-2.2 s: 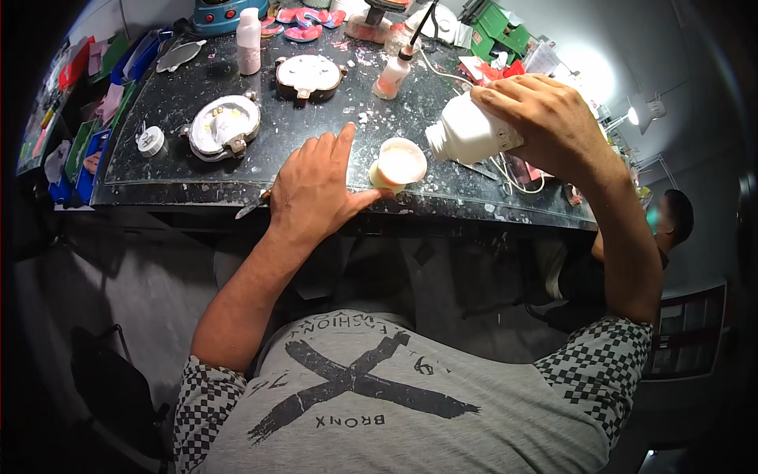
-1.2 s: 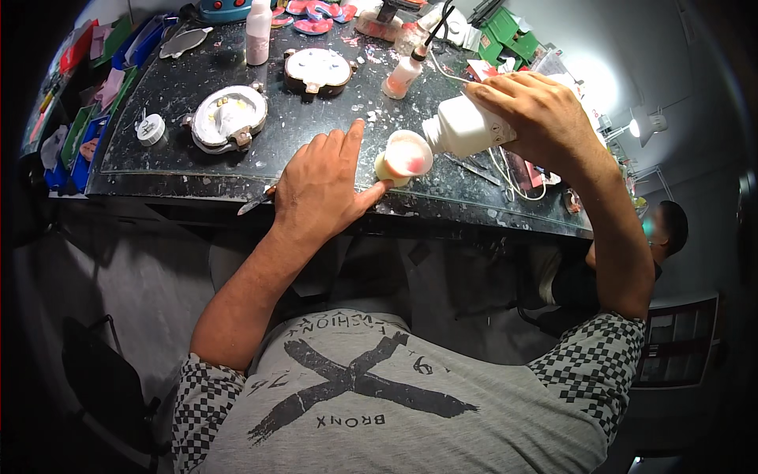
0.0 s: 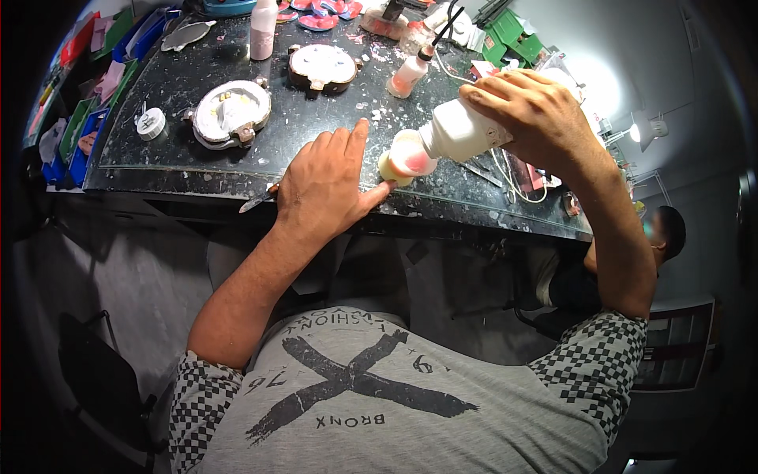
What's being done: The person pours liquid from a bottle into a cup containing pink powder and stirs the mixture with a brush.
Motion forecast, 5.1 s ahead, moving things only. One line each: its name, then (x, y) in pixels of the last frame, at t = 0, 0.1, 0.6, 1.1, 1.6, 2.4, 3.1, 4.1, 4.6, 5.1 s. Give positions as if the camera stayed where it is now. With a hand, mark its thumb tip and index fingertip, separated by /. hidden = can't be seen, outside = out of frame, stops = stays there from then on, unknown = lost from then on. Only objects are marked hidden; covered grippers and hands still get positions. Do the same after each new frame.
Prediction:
large white plastic bottle: (474, 123) (473, 123) (480, 138) (492, 80) (461, 69) stops
wooden-handled wax knife spatula: (267, 196) (266, 195) (263, 196) hidden hidden (509, 241) (507, 124) (531, 92) (565, 156) (520, 187)
small white tube: hidden hidden hidden hidden hidden (502, 129) (475, 123) (506, 116) (522, 115) (522, 115)
left hand: (381, 187)/(364, 120) (381, 187)/(364, 120) (379, 185)/(359, 116) (368, 281)/(334, 302) (346, 270)/(366, 313) (357, 356)/(367, 312) (339, 142)/(337, 130) (344, 144)/(339, 127) (366, 178)/(353, 133) (408, 191)/(383, 142)
right hand: (491, 118)/(467, 92) (492, 118)/(468, 90) (482, 161)/(476, 109) (474, 63)/(492, 56) (450, 77)/(491, 76) (506, 238)/(496, 215) (487, 135)/(499, 133) (513, 105)/(523, 99) (599, 136)/(572, 142) (513, 182)/(501, 169)

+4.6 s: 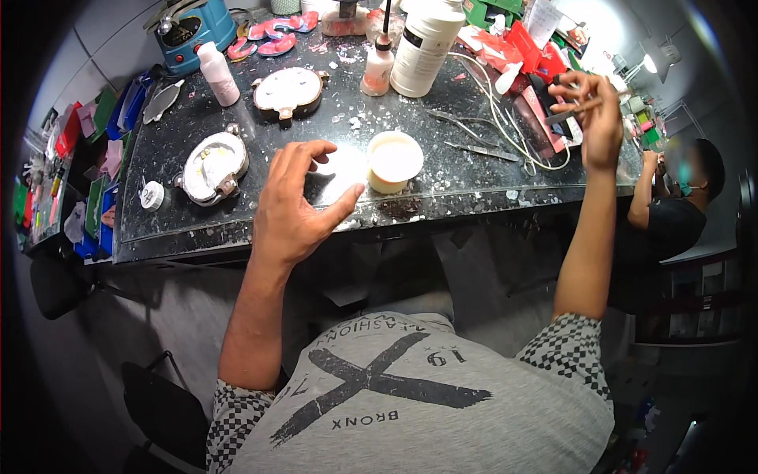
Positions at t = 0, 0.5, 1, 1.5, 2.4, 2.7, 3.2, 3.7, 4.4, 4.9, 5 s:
wooden-handled wax knife spatula: (577, 110) (530, 160) (431, 105) (434, 94) (423, 118) (417, 104) (453, 117) (451, 123) (431, 117) (422, 112) (416, 108)
left hand: (357, 192)/(332, 151) (408, 193)/(372, 147) (398, 189)/(378, 147) (398, 191)/(379, 150) stops
right hand: (608, 77)/(580, 91) (520, 157)/(504, 144) (406, 124)/(402, 120) (434, 67)/(438, 92) (406, 147)/(391, 136) (394, 133)/(390, 119) (426, 112)/(432, 135) (444, 106)/(433, 133) (400, 128)/(405, 124) (389, 131)/(397, 127) (387, 126)/(398, 122)

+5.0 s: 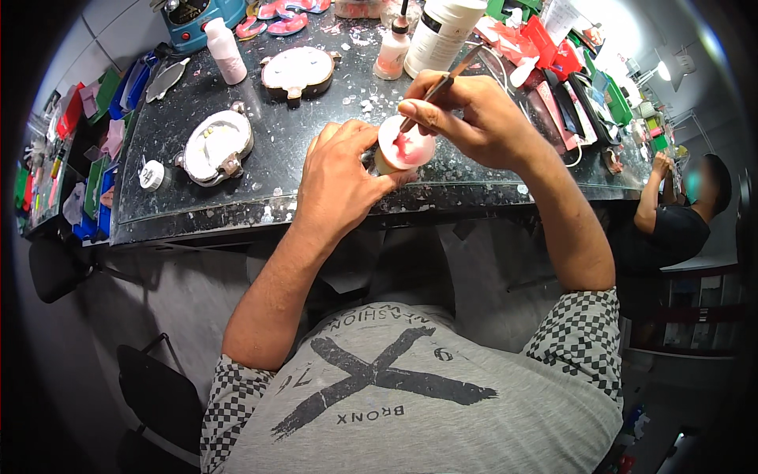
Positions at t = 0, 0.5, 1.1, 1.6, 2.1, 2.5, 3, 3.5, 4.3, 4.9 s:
wooden-handled wax knife spatula: (434, 94) (423, 99) (425, 93) (438, 90) (431, 95) (426, 89) (436, 96) (430, 84) (420, 83) (383, 84)
left hand: (410, 177)/(390, 141) (406, 178)/(391, 141) (407, 177)/(392, 140) (407, 176)/(394, 139) (407, 177)/(393, 139) (404, 177)/(393, 138) (399, 174)/(390, 138) (400, 176)/(389, 139) (402, 158)/(380, 90) (399, 74)/(397, 65)
right hand: (403, 110)/(412, 107) (398, 117)/(406, 113) (399, 110)/(409, 109) (410, 107)/(425, 108) (407, 117)/(410, 111) (405, 106)/(410, 105) (403, 111)/(412, 110) (404, 104)/(412, 100) (391, 100)/(404, 96) (458, 44)/(490, 32)

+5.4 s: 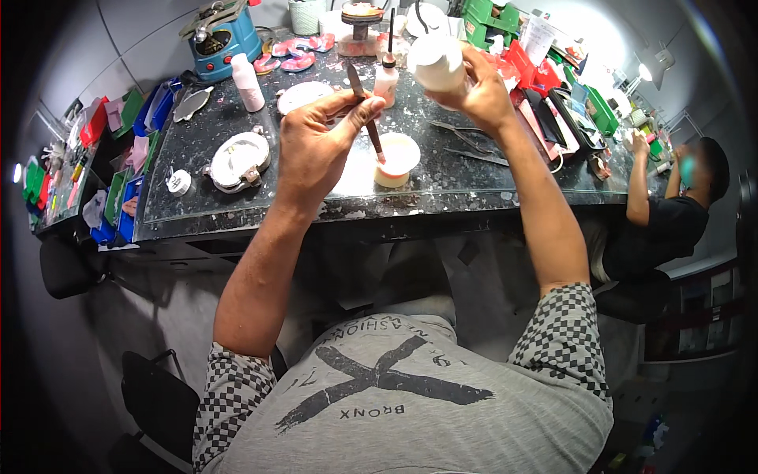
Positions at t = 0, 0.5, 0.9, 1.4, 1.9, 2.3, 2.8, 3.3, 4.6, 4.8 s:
large white plastic bottle: (441, 68) (453, 111) (445, 106) (442, 102) (437, 96) (443, 88) (444, 89) (441, 87) (456, 99) (453, 108)
wooden-handled wax knife spatula: (368, 116) (372, 117) (367, 118) (366, 120) (363, 120) (366, 120) (367, 120) (368, 120) (387, 110) (388, 112)
left hand: (377, 107)/(374, 97) (380, 105)/(376, 98) (376, 105)/(372, 95) (376, 106)/(371, 98) (373, 107)/(367, 99) (375, 107)/(366, 100) (379, 109)/(367, 99) (379, 108)/(369, 98) (401, 111)/(390, 101) (403, 105)/(394, 97)
right hand: (427, 92)/(442, 47) (453, 135)/(424, 96) (455, 130)/(412, 98) (453, 123)/(404, 101) (447, 116)/(398, 102) (449, 108)/(401, 98) (452, 106)/(398, 97) (451, 107)/(395, 95) (460, 119)/(416, 108) (459, 128)/(422, 99)

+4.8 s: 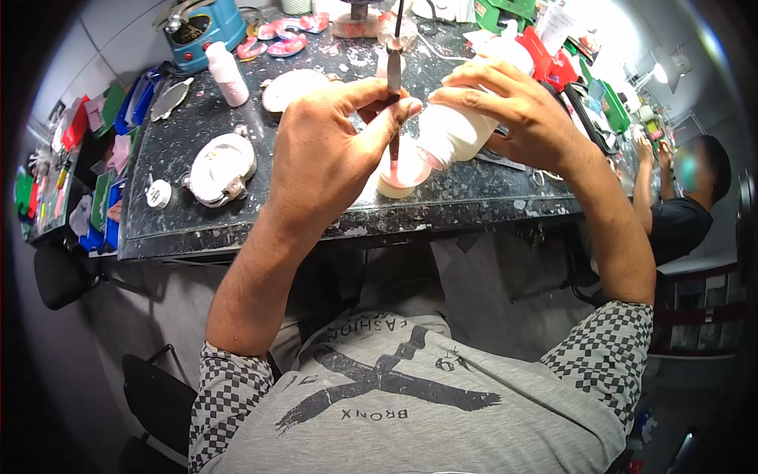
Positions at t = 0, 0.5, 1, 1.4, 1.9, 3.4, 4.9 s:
large white plastic bottle: (470, 109) (457, 46) (447, 47) stops
wooden-handled wax knife spatula: (394, 115) (394, 105) (402, 115) (459, 113) (426, 128) (440, 115) (439, 118)
left hand: (414, 109)/(402, 96) (404, 114)/(403, 97) (415, 117)/(413, 98) (417, 197)/(385, 121) (412, 198)/(392, 152) stops
right hand: (473, 129)/(434, 97) (452, 40)/(460, 16) (418, 145)/(421, 94) (439, 134)/(425, 119) (422, 158)/(407, 141) (403, 137)/(420, 138) (400, 139)/(416, 141)

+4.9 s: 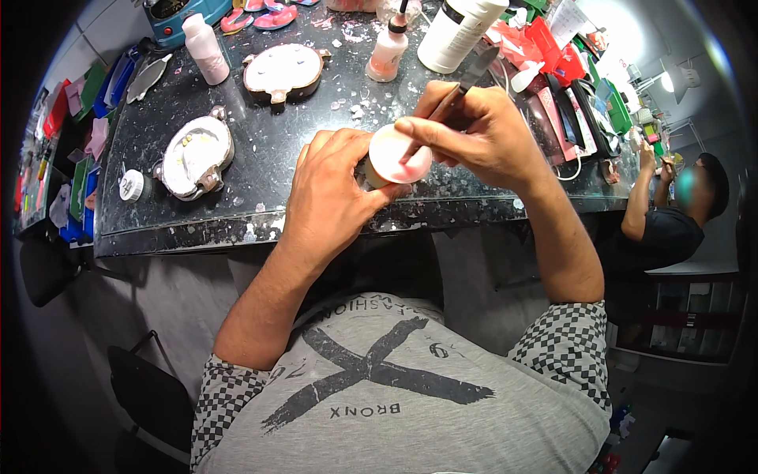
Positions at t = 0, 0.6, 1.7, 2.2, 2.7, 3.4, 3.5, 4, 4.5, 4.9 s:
wooden-handled wax knife spatula: (447, 108) (437, 106) (467, 110) (471, 121) (453, 107) (490, 104) (496, 103) (441, 97) (456, 117) (454, 104)
right hand: (402, 129)/(419, 132) (397, 130)/(410, 127) (459, 88)/(446, 112) (426, 145)/(425, 137) (422, 106)/(421, 133) (483, 86)/(465, 99) (480, 89)/(464, 97) (403, 132)/(407, 117) (410, 136)/(409, 128) (410, 132)/(414, 124)

